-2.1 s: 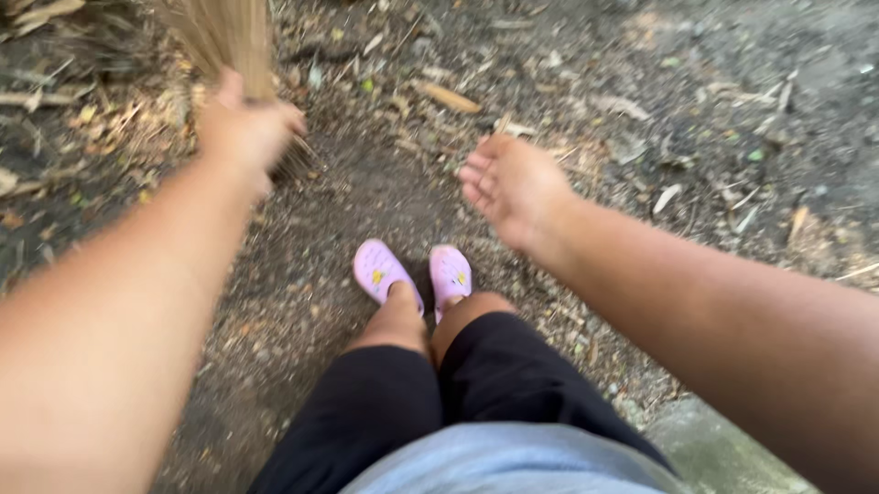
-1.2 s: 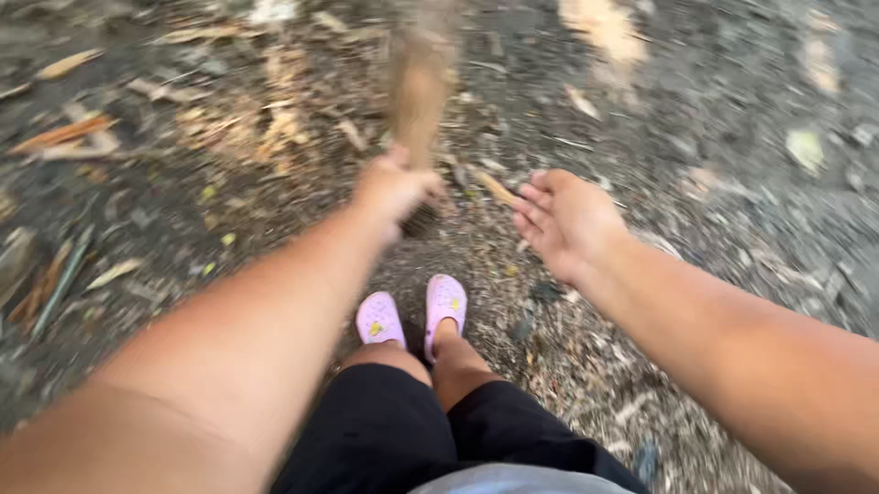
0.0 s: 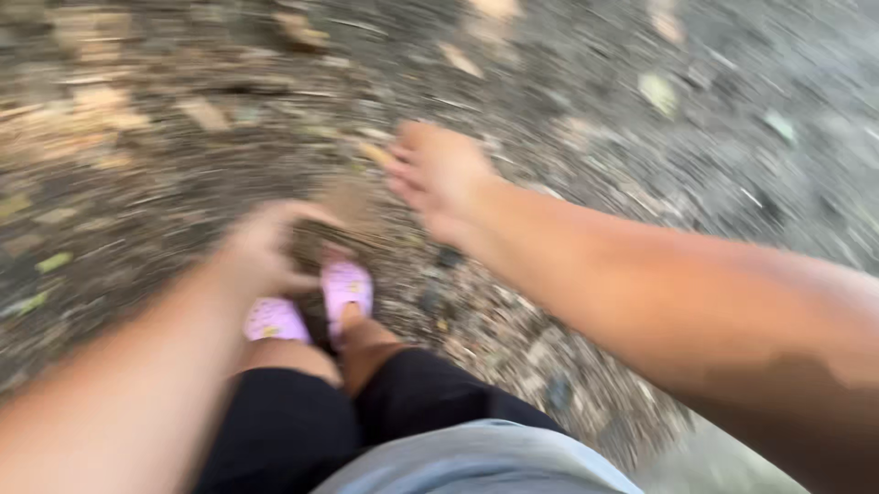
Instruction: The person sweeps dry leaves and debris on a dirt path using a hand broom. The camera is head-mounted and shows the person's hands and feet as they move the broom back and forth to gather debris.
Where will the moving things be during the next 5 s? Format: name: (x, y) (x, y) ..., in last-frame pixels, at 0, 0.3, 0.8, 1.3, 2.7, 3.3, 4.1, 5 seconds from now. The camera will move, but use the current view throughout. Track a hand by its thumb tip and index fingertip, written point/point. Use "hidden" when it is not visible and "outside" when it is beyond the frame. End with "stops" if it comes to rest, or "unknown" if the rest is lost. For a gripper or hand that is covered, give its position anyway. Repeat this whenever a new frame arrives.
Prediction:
straw hand broom: (330, 226) (227, 87) (400, 225) (335, 101) (266, 6) outside outside outside
left hand: (330, 279)/(345, 231) (260, 125)/(248, 111) (395, 215)/(391, 218) (357, 150)/(337, 115) (294, 72)/(269, 36) outside outside (343, 1)/outside
right hand: (403, 138)/(404, 143) (460, 165)/(455, 171) (451, 180)/(445, 182) (456, 168)/(450, 170) (404, 60)/(400, 67) outside/(386, 6) outside outside

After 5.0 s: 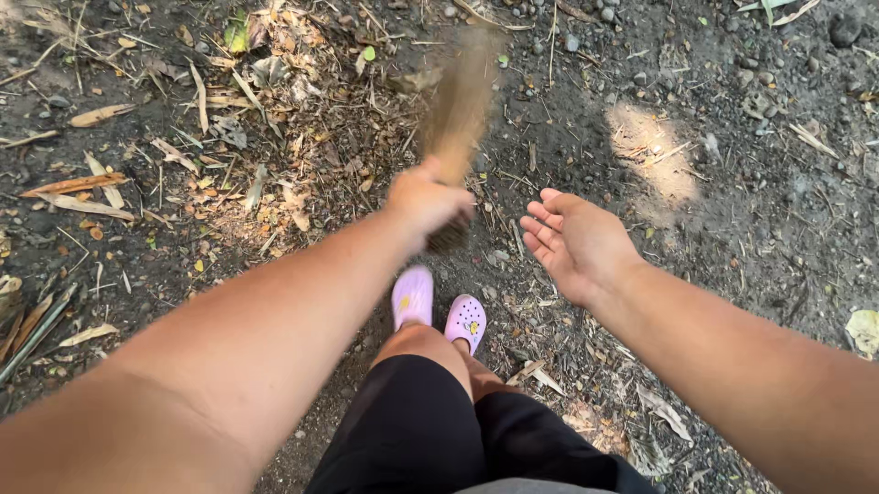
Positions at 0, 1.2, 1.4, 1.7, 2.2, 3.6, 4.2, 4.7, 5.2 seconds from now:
straw hand broom: (456, 130) (340, 45) outside outside outside (263, 325) (225, 299) (291, 87) (371, 193)
left hand: (461, 215)/(452, 185) (373, 90)/(364, 85) (323, 11)/outside outside outside (331, 272)/(322, 274) (314, 279)/(272, 291) (364, 164)/(308, 142) (424, 149)/(426, 152)
right hand: (555, 197)/(542, 194) (481, 32)/(476, 42) outside/(437, 7) outside outside (330, 36)/(343, 55) (337, 21)/(348, 38) (360, 3)/(366, 19) outside

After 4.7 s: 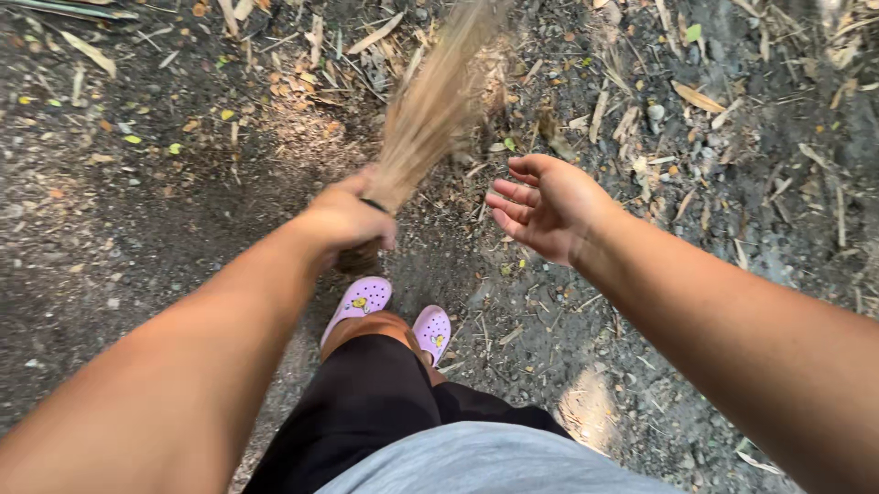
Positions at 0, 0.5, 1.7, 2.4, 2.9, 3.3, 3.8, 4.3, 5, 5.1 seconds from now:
straw hand broom: (415, 137) (374, 248) (269, 93) (289, 71) outside (191, 2) outside outside outside outside
left hand: (388, 239)/(381, 173) (442, 270)/(441, 272) (283, 212)/(281, 179) (284, 152)/(290, 142) (27, 163)/(13, 170) (216, 90)/(218, 70) (92, 142)/(94, 154) outside outside outside
right hand: (515, 164)/(509, 170) (550, 168)/(539, 174) (459, 85)/(450, 97) outside outside outside outside outside outside outside

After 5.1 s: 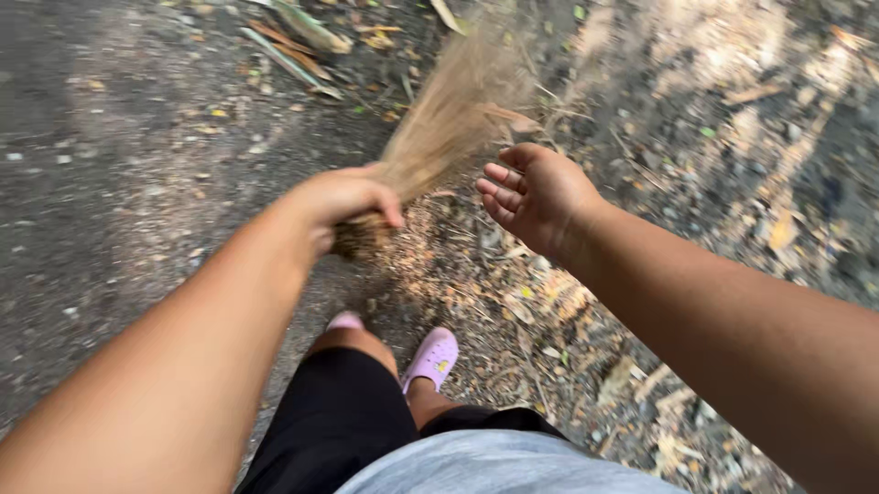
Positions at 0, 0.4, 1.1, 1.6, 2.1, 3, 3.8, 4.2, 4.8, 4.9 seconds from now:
straw hand broom: (426, 137) (146, 120) outside outside outside outside outside outside outside outside
left hand: (394, 219)/(413, 175) (240, 155)/(238, 155) (140, 16)/outside (357, 69)/(374, 56) outside outside outside outside outside (417, 16)/(426, 20)
right hand: (508, 153)/(498, 158) (464, 90)/(456, 99) outside outside outside outside outside outside outside outside

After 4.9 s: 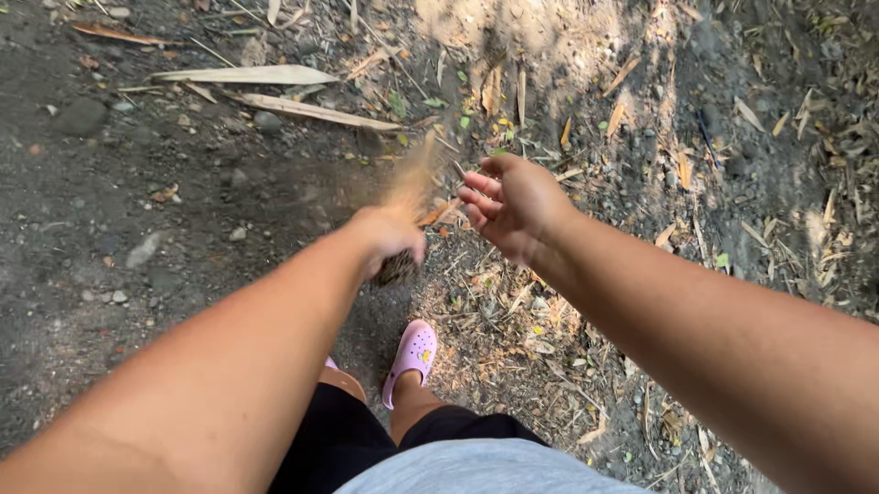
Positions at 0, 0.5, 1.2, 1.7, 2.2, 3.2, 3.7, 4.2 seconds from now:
straw hand broom: (405, 203) (178, 185) (423, 153) (496, 156) (112, 84) (225, 39) outside outside
left hand: (416, 257)/(414, 242) (288, 231)/(272, 209) (422, 238)/(413, 208) (472, 211)/(470, 196) (210, 135)/(200, 127) (281, 88)/(271, 89) outside outside
right hand: (488, 162)/(479, 165) (516, 182)/(510, 180) (582, 199)/(570, 203) (567, 168)/(557, 171) (449, 64)/(442, 68) outside outside outside

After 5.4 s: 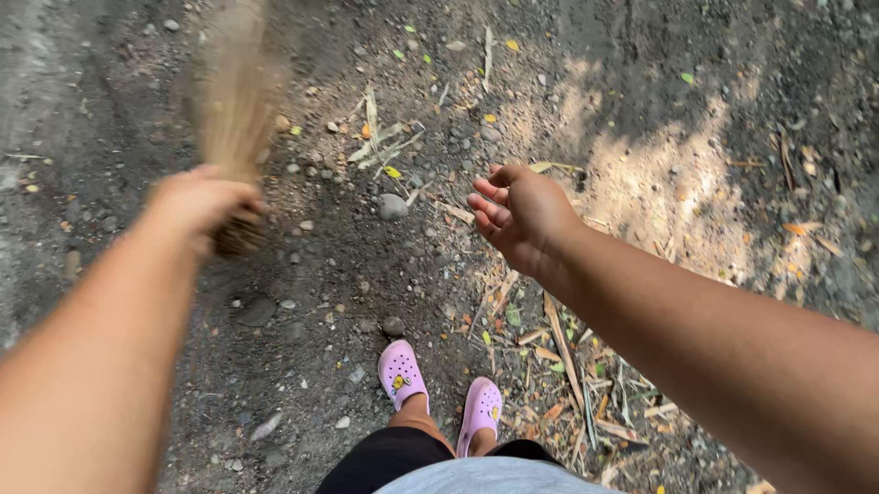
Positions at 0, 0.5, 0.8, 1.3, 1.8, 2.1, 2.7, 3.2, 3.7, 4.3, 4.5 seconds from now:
straw hand broom: (233, 137) (453, 202) (287, 104) (472, 228) (292, 78) (495, 178) (469, 207) (399, 50) (567, 164) (386, 7) (486, 75)
left hand: (260, 201)/(257, 182) (442, 246)/(435, 238) (279, 148)/(282, 131) (448, 269)/(459, 253) (334, 133)/(323, 127) (467, 216)/(475, 203) (477, 257)/(466, 251) (392, 106)/(394, 89) (587, 206)/(581, 201) (433, 81)/(428, 71) (519, 133)/(514, 123)
right hand: (499, 174)/(493, 176) (503, 186)/(498, 185) (508, 179)/(504, 178) (531, 170)/(526, 173) (552, 188)/(553, 190) (559, 184)/(556, 187) (601, 200)/(593, 205) (599, 165)/(589, 169) (677, 145)/(661, 151) (683, 98)/(669, 105) (684, 91)/(672, 98)

